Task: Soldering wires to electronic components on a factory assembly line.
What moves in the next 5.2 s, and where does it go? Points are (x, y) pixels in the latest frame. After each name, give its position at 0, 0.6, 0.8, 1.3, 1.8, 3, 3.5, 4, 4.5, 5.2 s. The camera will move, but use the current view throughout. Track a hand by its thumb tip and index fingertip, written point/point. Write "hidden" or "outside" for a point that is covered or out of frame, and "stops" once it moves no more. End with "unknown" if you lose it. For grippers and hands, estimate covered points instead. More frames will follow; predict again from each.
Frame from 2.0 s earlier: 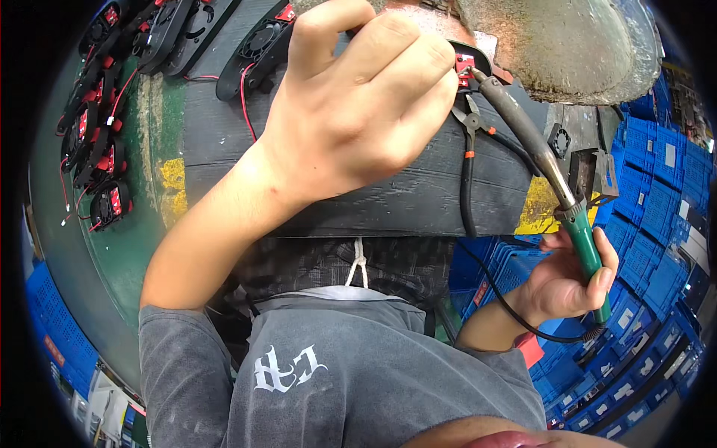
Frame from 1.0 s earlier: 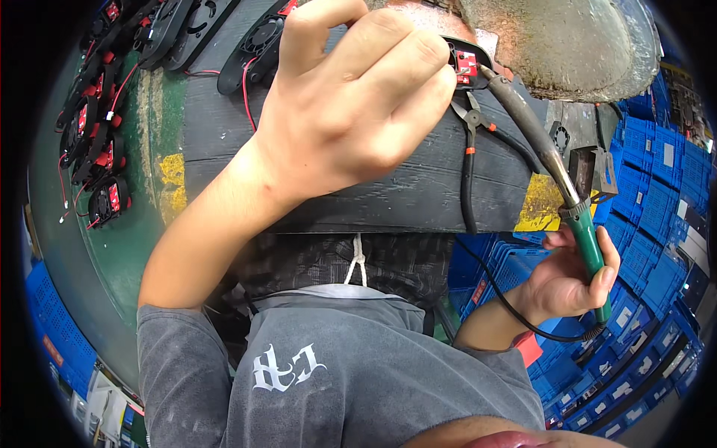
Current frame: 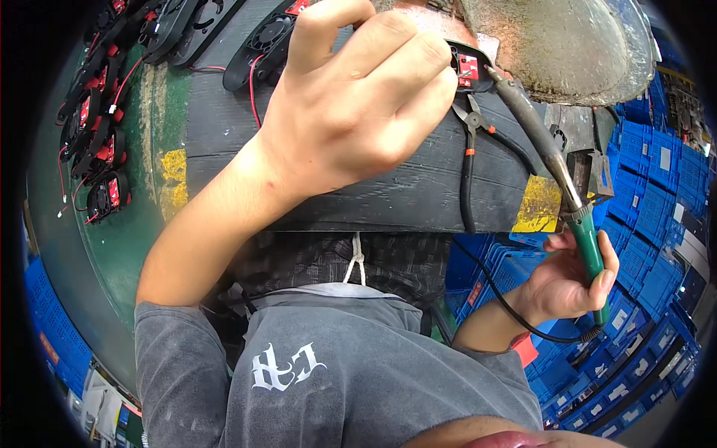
left hand: (431, 92)/(457, 76) (430, 93)/(450, 80) (432, 91)/(452, 79) (406, 57)/(428, 44) (432, 80)/(448, 55) (422, 77)/(441, 60) (427, 94)/(446, 70) (416, 68)/(434, 55) (421, 67)/(441, 57) (428, 99)/(447, 77)

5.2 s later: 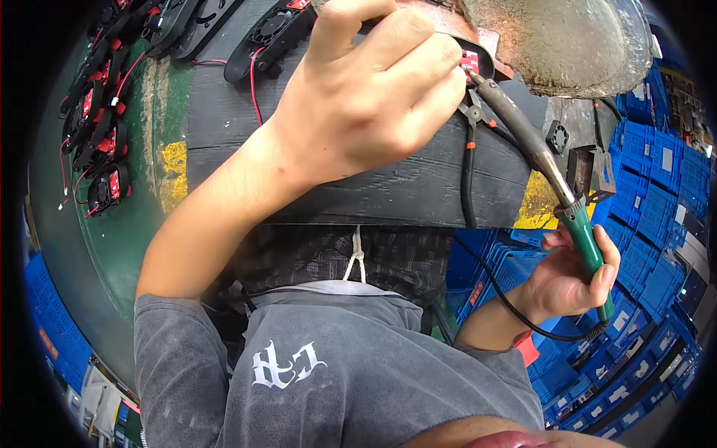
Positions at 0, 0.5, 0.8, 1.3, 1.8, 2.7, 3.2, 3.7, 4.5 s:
green-handled soldering iron: (565, 193) (566, 192) (565, 192) (564, 191) (565, 190) (567, 189) (579, 199) (569, 229) (575, 241)
black oval fan housing with red circuit board: (468, 57) (468, 57) (468, 57) (468, 57) (468, 57) (468, 57) (468, 57) (444, 52) (331, 283)
left hand: (429, 90)/(447, 67) (420, 87)/(439, 63) (414, 66)/(435, 50) (428, 91)/(447, 68) (416, 51)/(437, 42) (412, 72)/(436, 55) (423, 104)/(462, 80) (430, 85)/(448, 20) (324, 317)/(315, 263)

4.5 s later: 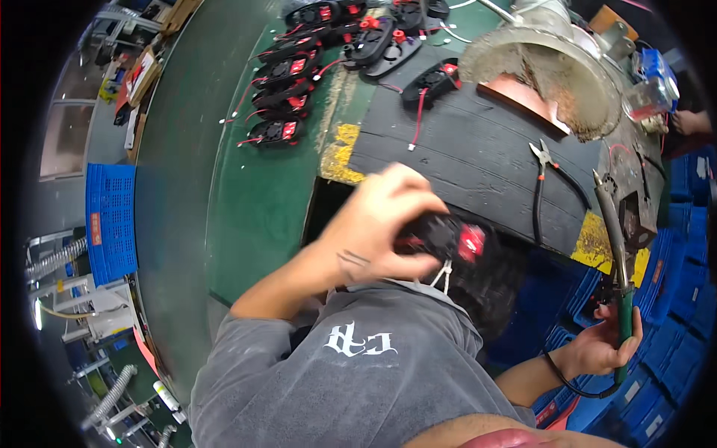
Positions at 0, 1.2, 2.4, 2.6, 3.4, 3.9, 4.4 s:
green-handled soldering iron: (622, 272) (615, 269) (609, 272) (608, 278) (619, 303) (633, 308) (616, 321)
black oval fan housing with red circuit board: (439, 237) (275, 120) stops
black oval fan housing with red circuit board: (431, 84) (431, 84) (494, 128) (524, 128) (520, 113) (531, 115) (531, 115)
left hand: (425, 261)/(438, 210) (399, 106)/(388, 74) (466, 142)/(480, 104) (502, 139)/(519, 107) (485, 119)/(502, 85) (514, 256)/(519, 247) (532, 398)/(560, 386)
right hand: (633, 343)/(636, 304) (629, 353)/(634, 309) (625, 337)/(627, 298) (623, 341)/(626, 306) (618, 367)/(617, 340) (623, 370)/(624, 340) (592, 384)/(598, 354)

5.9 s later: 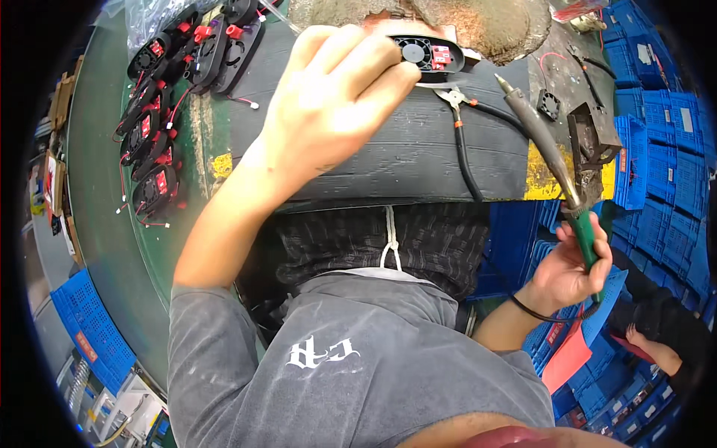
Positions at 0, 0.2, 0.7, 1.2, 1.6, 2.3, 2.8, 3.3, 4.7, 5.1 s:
green-handled soldering iron: (569, 195) (587, 202) (575, 219) (581, 251) (573, 225) (573, 171) (553, 142) (549, 141) (559, 144) (557, 149)
silver solder wire: (287, 24) (271, 38) (200, 139) (323, 172) (265, 1) (291, 48) (296, 51) (294, 56) (301, 61) (302, 61)
left hand: (389, 94)/(396, 75) (361, 121)/(346, 104) (348, 248)/(317, 251) (355, 253)/(352, 221) (355, 56)/(380, 32) (425, 59)/(432, 39) (434, 43)/(433, 39) (435, 41)/(440, 29) (440, 44)/(443, 35) (441, 45)/(441, 37)
right hand: (605, 266)/(598, 233) (613, 282)/(609, 250) (598, 298)/(591, 267) (586, 306)/(577, 282) (596, 298)/(592, 271) (619, 253)/(607, 216) (616, 216)/(594, 182) (613, 214)/(591, 181) (620, 222)/(598, 186) (619, 229)/(596, 194)

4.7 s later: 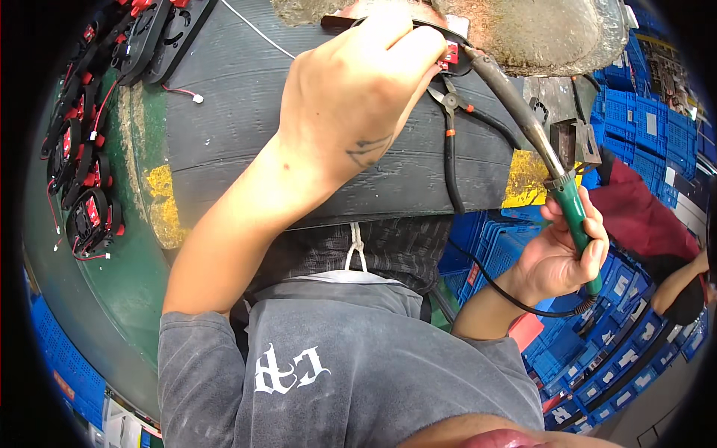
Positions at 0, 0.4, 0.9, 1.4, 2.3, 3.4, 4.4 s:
silver solder wire: (269, 40) (273, 42) (274, 43) (275, 45) (267, 51) (275, 53) (287, 50)
left hand: (472, 47)/(489, 42) (471, 48)/(483, 43) (470, 51)/(484, 44) (470, 48)/(482, 40) (469, 46)/(492, 44) (466, 48)/(472, 47) (457, 45)/(467, 47)

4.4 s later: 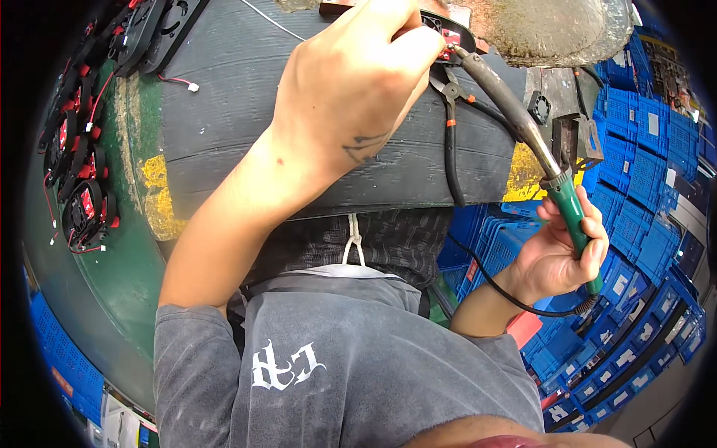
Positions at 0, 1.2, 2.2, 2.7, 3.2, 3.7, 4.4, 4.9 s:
green-handled soldering iron: (549, 165) (550, 164) (561, 206) (557, 210) (564, 200) (564, 183) (526, 139) (525, 139)
black oval fan housing with red circuit board: (439, 34) (439, 34) (418, 34) (415, 38) (152, 148) (67, 189) (72, 185) hidden
silver solder wire: (280, 27) (280, 28) (227, 34) (241, 58) stops
left hand: (457, 32)/(468, 33) (450, 34)/(451, 36) (380, 66)/(392, 18) (388, 59)/(369, 14) (155, 202)/(100, 134) (69, 227)/(49, 199) (72, 220)/(55, 189) unknown
right hand: (601, 250)/(583, 218) (602, 252)/(584, 219) (589, 284)/(583, 255) (578, 282)/(576, 252) (584, 271)/(580, 245) (590, 262)/(583, 231) (572, 219)/(560, 187) (570, 218)/(557, 187)

